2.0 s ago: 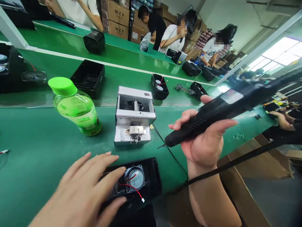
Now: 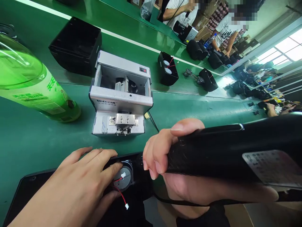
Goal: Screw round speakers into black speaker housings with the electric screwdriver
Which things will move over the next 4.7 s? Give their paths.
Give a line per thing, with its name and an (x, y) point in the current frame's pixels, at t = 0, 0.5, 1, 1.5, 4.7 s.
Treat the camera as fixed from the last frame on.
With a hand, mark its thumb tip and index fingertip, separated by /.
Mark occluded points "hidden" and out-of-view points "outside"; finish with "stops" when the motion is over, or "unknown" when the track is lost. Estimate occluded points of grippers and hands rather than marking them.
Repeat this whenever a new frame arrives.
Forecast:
left hand: (109, 181)/(119, 171) (112, 179)/(122, 172) (115, 181)/(122, 172) (115, 182)/(124, 169) unknown

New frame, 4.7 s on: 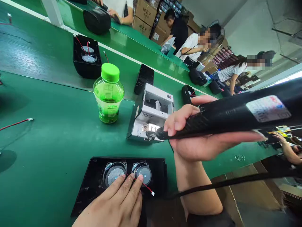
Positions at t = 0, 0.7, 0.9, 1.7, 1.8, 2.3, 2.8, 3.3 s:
black electric screwdriver: (236, 113) (232, 127) (233, 117) (223, 148) (213, 159) (187, 154) (188, 155) (189, 156)

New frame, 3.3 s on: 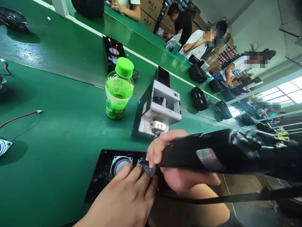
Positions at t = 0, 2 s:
black electric screwdriver: (208, 153) outside
left hand: (154, 195)/(156, 179) (127, 173)/(128, 180)
right hand: (231, 190)/(175, 145) (174, 224)/outside

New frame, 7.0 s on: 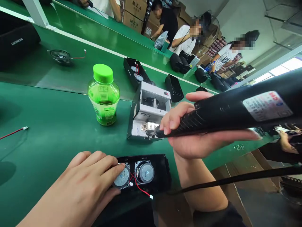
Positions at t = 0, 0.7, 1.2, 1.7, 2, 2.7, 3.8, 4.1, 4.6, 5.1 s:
black electric screwdriver: (234, 112) hidden (183, 220) outside outside hidden hidden (120, 151) (128, 148) (133, 146)
left hand: (111, 181)/(123, 171) (112, 183)/(122, 170) (114, 187)/(120, 173) (115, 189)/(121, 171) (116, 190)/(120, 174) (106, 202)/(93, 151) (114, 208)/(96, 151) (116, 212)/(99, 153) (117, 210)/(102, 155) (115, 205)/(103, 156)

